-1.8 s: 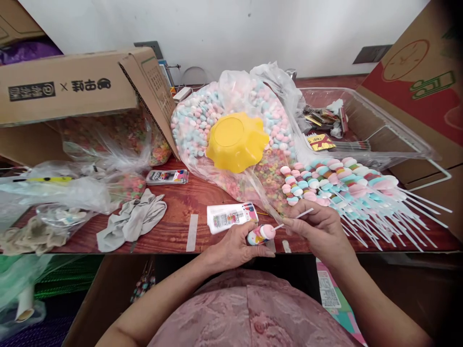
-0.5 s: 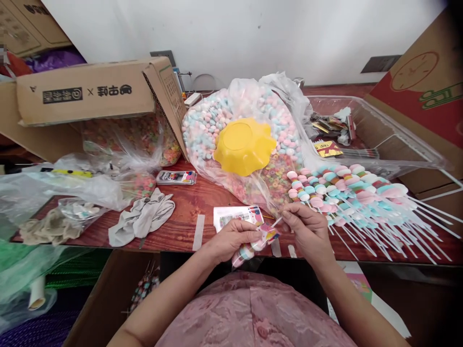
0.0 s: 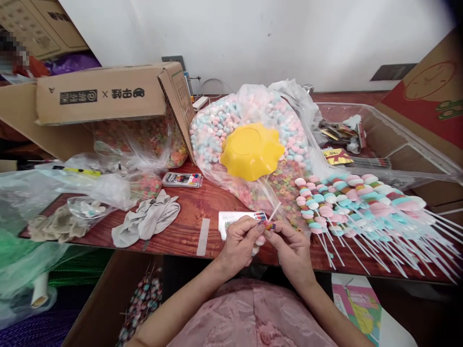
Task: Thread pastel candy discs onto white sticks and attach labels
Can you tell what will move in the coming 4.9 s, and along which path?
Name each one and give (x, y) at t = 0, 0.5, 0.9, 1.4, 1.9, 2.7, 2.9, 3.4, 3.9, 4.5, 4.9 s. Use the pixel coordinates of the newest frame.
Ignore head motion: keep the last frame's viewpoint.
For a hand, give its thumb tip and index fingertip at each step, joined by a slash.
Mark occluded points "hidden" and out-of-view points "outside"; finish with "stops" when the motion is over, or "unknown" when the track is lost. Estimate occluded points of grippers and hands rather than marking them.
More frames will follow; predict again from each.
pastel candy skewer on white stick: (259, 239) (259, 246) (256, 246) (258, 249) (245, 275) (260, 265) (250, 248) (253, 228) (272, 254) (260, 258) (257, 258)
clear printed candy wrapper: (257, 244) (258, 252) (251, 253) (244, 265) (236, 278) hidden hidden hidden (266, 259) (252, 263) (249, 263)
left hand: (264, 225)/(264, 235) (265, 228)/(265, 245) (272, 229)/(261, 243) (264, 256)/(258, 264) (266, 272)/(254, 279) (256, 263)/(257, 267) (253, 250)/(250, 261) (257, 228)/(251, 241) (290, 249)/(278, 260) (276, 249)/(268, 258) (272, 249)/(264, 259)
right hand: (267, 232)/(264, 236) (270, 232)/(266, 229) (276, 227)/(272, 224) (271, 243)/(271, 252) (274, 264)/(262, 263) (268, 256)/(266, 266) (278, 233)/(273, 237) (291, 233)/(287, 235) (290, 244)/(288, 253) (283, 253)/(276, 253) (277, 254)/(271, 243)

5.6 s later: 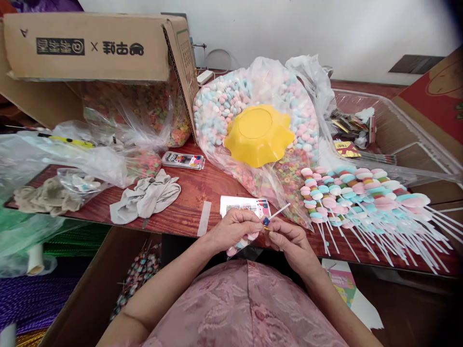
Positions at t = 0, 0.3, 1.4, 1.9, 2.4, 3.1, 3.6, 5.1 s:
pastel candy skewer on white stick: (250, 238) (250, 239) (263, 230) (273, 232) (249, 265) (273, 209) (267, 214) hidden
clear printed candy wrapper: (242, 243) (243, 244) hidden hidden (241, 262) (271, 213) (266, 217) hidden
gold twist tie: (267, 229) (267, 230) (276, 227) (280, 228) (272, 257) hidden hidden hidden
left hand: (263, 227)/(259, 233) (262, 227)/(258, 235) (272, 223)/(264, 237) (279, 231)/(269, 245) (270, 277)/(269, 278) (283, 244)/(279, 242) (273, 222)/(280, 209) (247, 216)/(248, 221)
right hand: (269, 233)/(265, 232) (270, 235)/(270, 240) (275, 232)/(277, 228) (280, 235)/(280, 239) (286, 276)/(267, 272) (282, 212)/(282, 222) (279, 211)/(277, 219) (323, 202)/(323, 206)

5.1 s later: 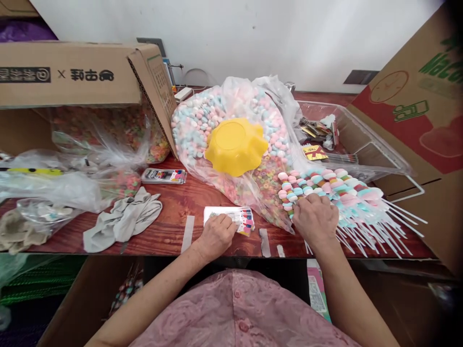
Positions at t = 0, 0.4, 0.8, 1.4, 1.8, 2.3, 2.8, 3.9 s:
pastel candy skewer on white stick: hidden hidden (272, 224) (254, 233) (255, 237) (252, 241) (252, 254) (252, 242)
clear printed candy wrapper: (230, 220) (232, 218) (229, 219) (227, 224) (231, 231) (238, 245) hidden hidden
left hand: (230, 226)/(231, 231) (229, 221)/(229, 228) (225, 222)/(226, 227) (228, 226)/(230, 232) (238, 236)/(241, 226) (254, 267)/(248, 242) (256, 277)/(261, 227) (248, 263)/(256, 217)
right hand: (297, 204)/(299, 208) (319, 208)/(317, 209) (297, 234)/(296, 238) (279, 238)/(276, 241) (283, 241)/(278, 243) (278, 235)/(272, 241) (270, 242)/(273, 253) (273, 234)/(269, 240)

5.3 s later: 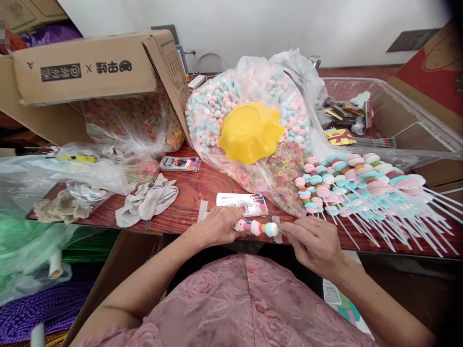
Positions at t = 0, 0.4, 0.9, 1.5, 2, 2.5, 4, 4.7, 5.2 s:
pastel candy skewer on white stick: (260, 228) (258, 228) (257, 232) (258, 233) (258, 233) (264, 207) (244, 209) (248, 204) (248, 209)
clear printed candy wrapper: (240, 227) (239, 220) (242, 230) (245, 232) (244, 218) (234, 183) (222, 180) (220, 177) (218, 190)
left hand: (241, 232)/(239, 226) (243, 226)/(243, 224) (251, 242)/(243, 234) (256, 250)/(252, 238) (253, 243)/(251, 238) (250, 214)/(245, 208) (229, 174)/(239, 189) (228, 181)/(241, 186) (229, 183)/(235, 191)
right hand: (289, 229)/(279, 229) (285, 234)/(278, 234) (283, 234)/(275, 234) (285, 234)/(277, 238) (281, 234)/(280, 242) (284, 225)/(280, 227) (259, 224)/(257, 231) (263, 220)/(256, 219) (270, 221)/(264, 215)

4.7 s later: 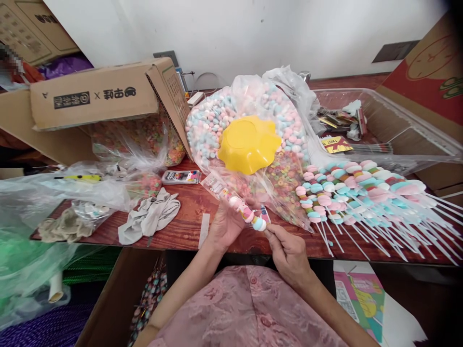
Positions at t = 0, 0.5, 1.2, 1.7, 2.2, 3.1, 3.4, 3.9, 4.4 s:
pastel candy skewer on white stick: (250, 216) (250, 221) (246, 224) (232, 216) (230, 218) (237, 219) (242, 221) (242, 222) (238, 225)
clear printed candy wrapper: (221, 191) (219, 204) (220, 207) (217, 203) (217, 202) (216, 210) (221, 210) (220, 212) (216, 214)
left hand: (228, 195)/(241, 199) (230, 196)/(236, 204) (229, 200)/(238, 208) (228, 202)/(236, 210) (222, 200)/(232, 210) (230, 206)/(241, 213) (234, 207)/(246, 219) (237, 211)/(248, 220) (219, 204)/(230, 202)
right hand: (266, 233)/(259, 232) (273, 233)/(266, 227) (268, 236)/(260, 231) (251, 229)/(245, 235) (253, 242)/(245, 244) (268, 227)/(260, 228) (265, 228)/(255, 226) (266, 231)/(257, 229) (258, 235)/(252, 237)

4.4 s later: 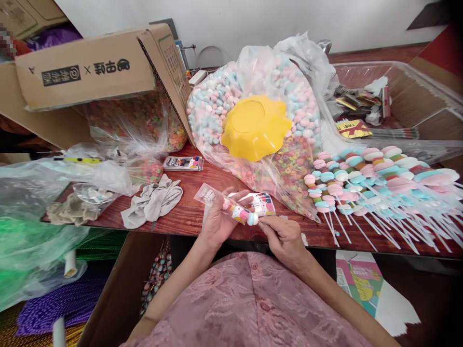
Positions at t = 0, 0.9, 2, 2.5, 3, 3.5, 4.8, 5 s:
pastel candy skewer on white stick: (242, 213) (248, 234) (257, 252) (239, 258) (251, 254) (250, 239) (247, 245) (238, 234)
clear printed candy wrapper: (219, 201) (240, 232) (255, 251) (234, 261) (249, 258) (248, 243) (244, 248) (235, 238)
left hand: (223, 192)/(234, 190) (249, 243)/(244, 234) (273, 270)/(261, 254) (258, 247)/(261, 241) (266, 239)/(256, 243) (256, 224)/(258, 220) (269, 229)/(259, 240) (260, 216)/(253, 229)
right hand: (263, 224)/(256, 226) (271, 239)/(267, 245) (272, 252)/(273, 259) (271, 234)/(273, 244) (267, 231)/(268, 241) (261, 229)/(259, 236) (267, 217)/(265, 225) (271, 213)/(256, 210)

